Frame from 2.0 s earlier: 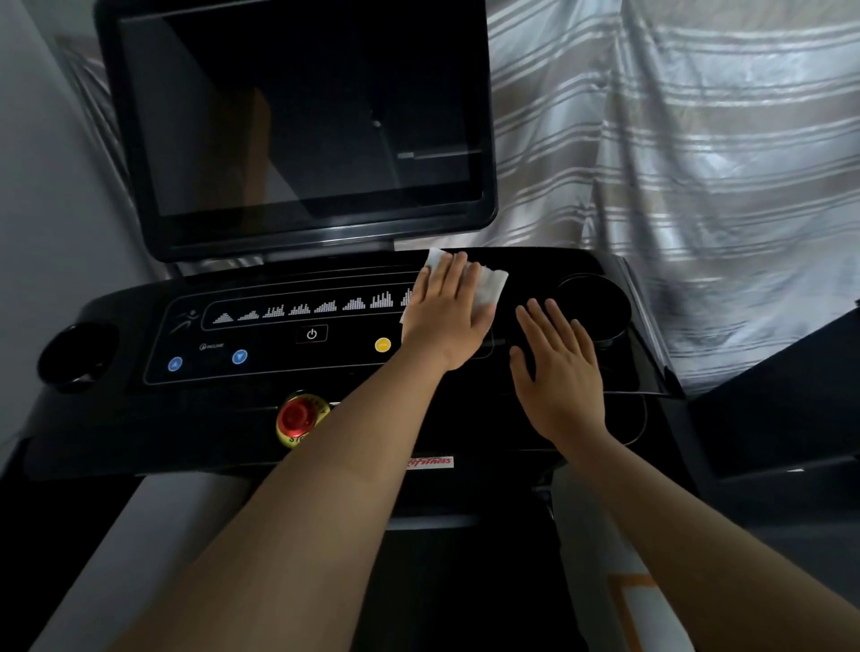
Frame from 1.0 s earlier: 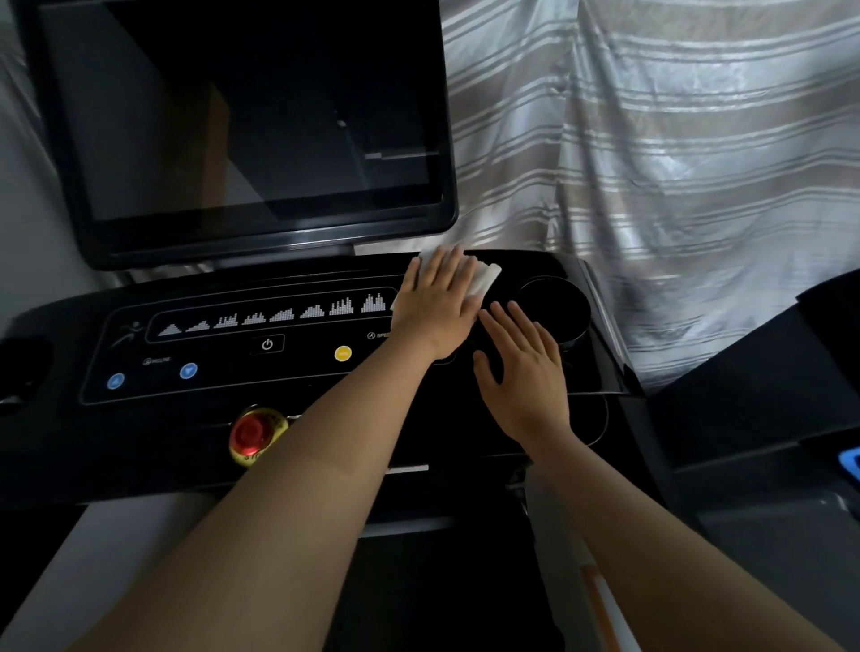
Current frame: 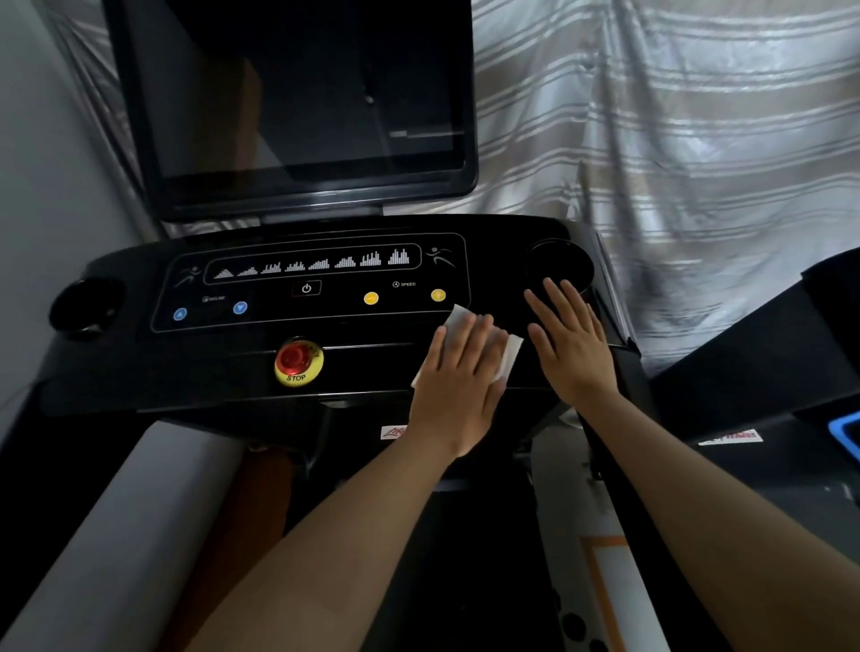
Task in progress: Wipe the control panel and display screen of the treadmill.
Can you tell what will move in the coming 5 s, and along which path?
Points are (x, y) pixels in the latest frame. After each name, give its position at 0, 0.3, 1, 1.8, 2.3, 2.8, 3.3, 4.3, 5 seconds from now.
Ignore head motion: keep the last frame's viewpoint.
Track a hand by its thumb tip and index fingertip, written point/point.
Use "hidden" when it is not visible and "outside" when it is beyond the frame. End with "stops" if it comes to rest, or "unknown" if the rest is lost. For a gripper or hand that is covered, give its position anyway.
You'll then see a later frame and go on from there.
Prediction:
white cleaning wipe: (469, 351) (472, 319) (496, 326) (498, 291) (512, 324) (523, 347) (515, 299) (526, 236) (529, 242)
left hand: (502, 375)/(496, 325) (505, 337)/(499, 291) (535, 352)/(530, 305) (528, 307)/(520, 262) (550, 350)/(537, 299) (563, 368)/(540, 323) (548, 303)/(513, 261) (543, 233)/(532, 203) (547, 250)/(539, 220)
right hand: (535, 323)/(532, 289) (538, 321)/(533, 289) (548, 318)/(558, 285) (563, 325)/(556, 288) (568, 322)/(584, 279) stops

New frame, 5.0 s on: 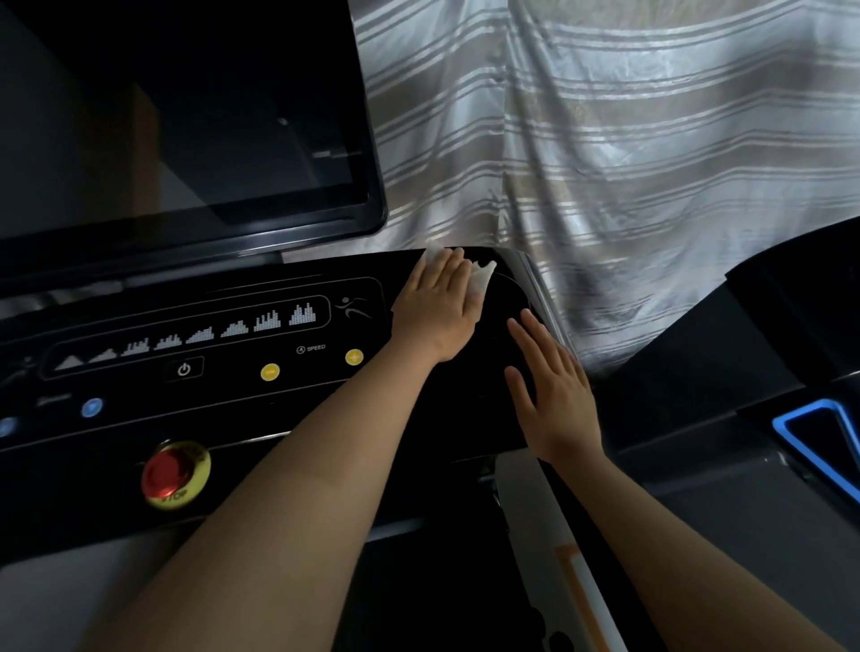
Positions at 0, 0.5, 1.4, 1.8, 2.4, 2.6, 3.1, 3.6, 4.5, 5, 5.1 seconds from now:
white cleaning wipe: (454, 278) (446, 352) (528, 388) (533, 376) (532, 390) (539, 383) (538, 406) (542, 379) (540, 365) (540, 313) (537, 295)
left hand: (475, 286)/(462, 252) (486, 374)/(464, 315) (505, 374)/(499, 328) (473, 342)/(456, 296) (467, 347)/(456, 300) (469, 348)/(456, 301) (470, 342)/(457, 303) (479, 344)/(458, 311) (482, 346)/(462, 311) (488, 309)/(464, 257) (490, 308)/(465, 260)
right hand: (510, 365)/(512, 319) (512, 367)/(512, 320) (501, 404)/(500, 371) (490, 364)/(540, 333) (498, 383)/(539, 341) (506, 373)/(545, 335) (504, 406)/(542, 355) (526, 369)/(545, 330) (508, 349)/(533, 312) (528, 322)/(525, 277) (526, 305)/(519, 265)

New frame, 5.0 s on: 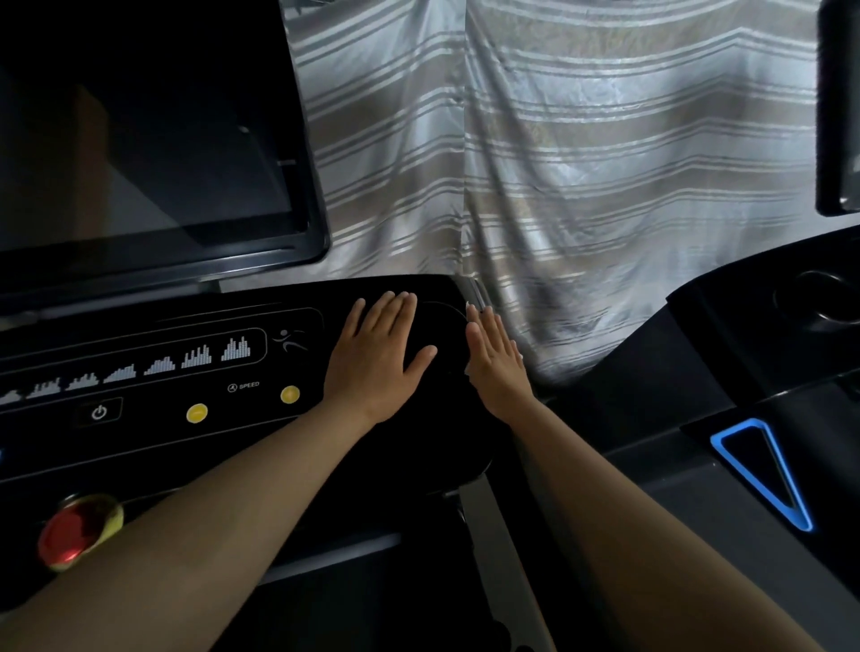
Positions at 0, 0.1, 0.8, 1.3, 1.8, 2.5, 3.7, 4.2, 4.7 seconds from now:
white cleaning wipe: (486, 341) (483, 322) (464, 310) (449, 301) (418, 294) (484, 350) (497, 397) (474, 316) (484, 312)
left hand: (431, 340)/(408, 287) (432, 340)/(409, 289) (425, 332)/(397, 284) (424, 329)/(368, 281) (418, 324)/(354, 283) (419, 327)/(357, 283) (418, 331)/(388, 288) stops
right hand: (474, 350)/(471, 305) (473, 332)/(466, 293) (435, 280)/(423, 256) (426, 281)/(395, 281) (384, 285)/(371, 250) (479, 324)/(471, 297) (482, 391)/(497, 349) (466, 301)/(478, 284) (473, 292)/(476, 291)

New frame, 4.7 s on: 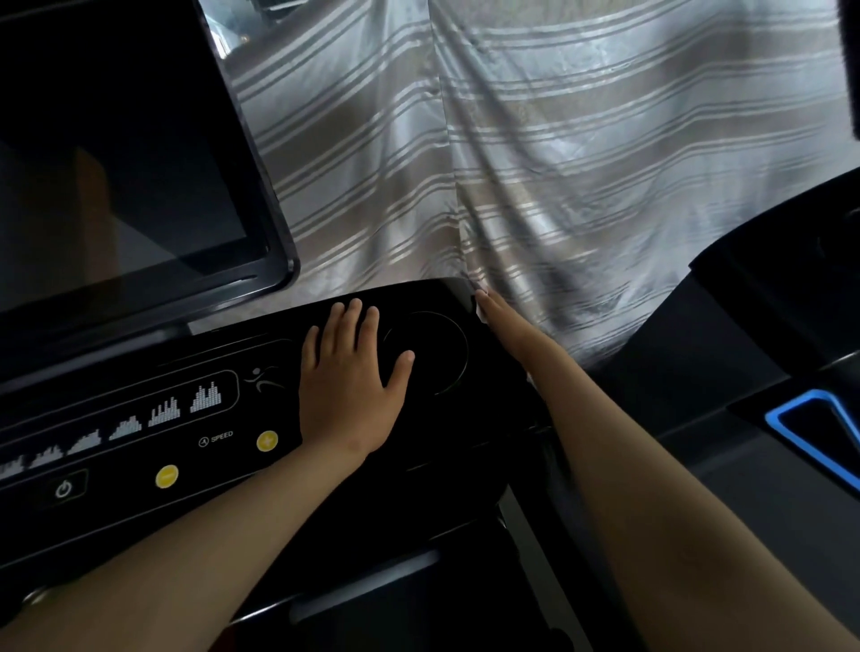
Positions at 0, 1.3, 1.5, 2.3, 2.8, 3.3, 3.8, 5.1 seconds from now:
white cleaning wipe: (485, 312) (483, 448) (485, 439) (489, 384) (433, 335) (411, 348) (459, 341) (438, 372)
left hand: (404, 343)/(369, 301) (395, 343)/(366, 305) (390, 341)/(366, 305) (370, 346)/(368, 327) (324, 379)/(303, 345) (305, 385)/(299, 346) (306, 386)/(299, 348) (316, 384)/(303, 339)
right hand: (469, 293)/(474, 291) (442, 452)/(467, 382) (451, 440)/(489, 376) (492, 360)/(505, 327) (418, 320)/(423, 281) (358, 361)/(353, 320) (444, 343)/(443, 298) (429, 415)/(399, 384)

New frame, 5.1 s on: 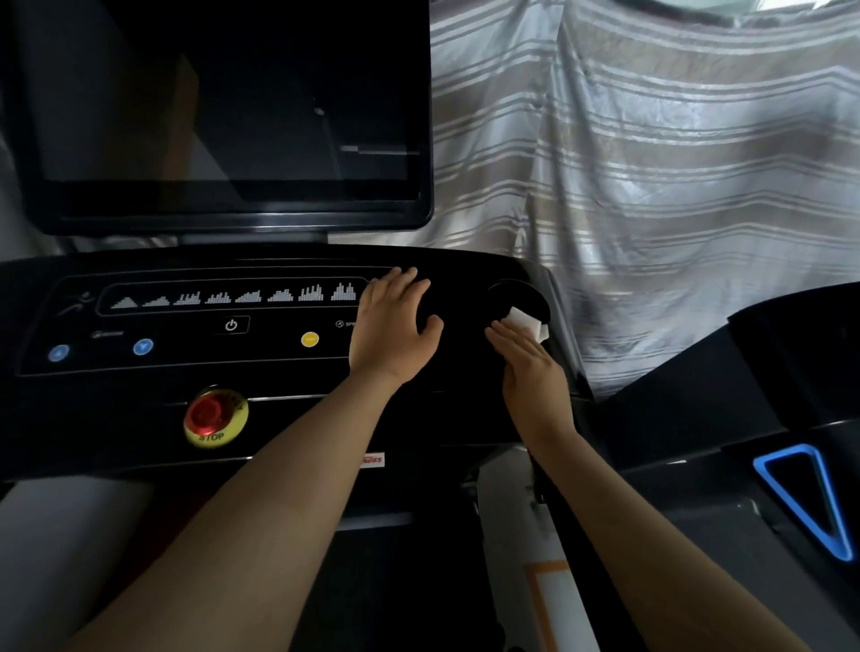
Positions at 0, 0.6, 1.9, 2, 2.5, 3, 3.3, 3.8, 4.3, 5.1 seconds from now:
white cleaning wipe: (524, 328) (297, 370) (183, 409) (179, 413) outside outside outside outside outside outside
left hand: (432, 308)/(426, 272) (246, 440)/(201, 368) (192, 446)/(162, 374) (187, 440)/(155, 367) (0, 394)/(1, 377) outside outside outside outside outside
right hand: (507, 358)/(489, 329) (302, 407)/(269, 379) (177, 445)/(127, 436) (182, 432)/(136, 443) outside outside/(1, 307) outside/(17, 317) outside/(18, 314) outside/(10, 308) outside/(7, 310)

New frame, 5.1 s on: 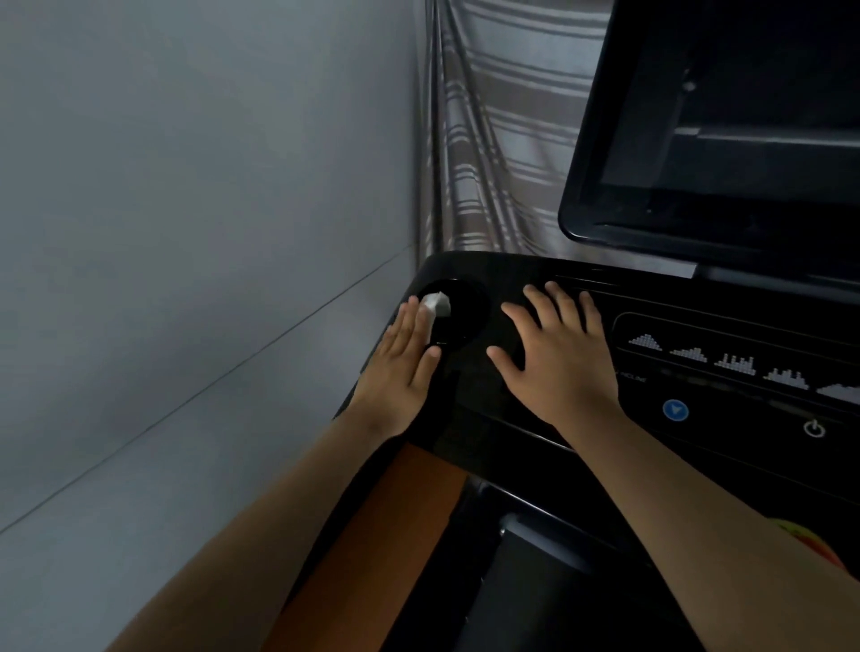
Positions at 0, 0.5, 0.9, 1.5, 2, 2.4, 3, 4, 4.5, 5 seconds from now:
white cleaning wipe: (431, 313) (474, 270) (461, 325) (465, 284) (664, 277) outside outside outside outside outside
left hand: (438, 345)/(424, 301) (487, 308)/(477, 260) (463, 382)/(458, 325) (471, 341)/(469, 287) (650, 347)/(650, 275) outside outside outside outside outside
right hand: (494, 347)/(512, 305) (492, 341)/(510, 301) (511, 331)/(508, 301) (521, 330)/(507, 294) (659, 341)/(645, 293) outside outside outside outside outside

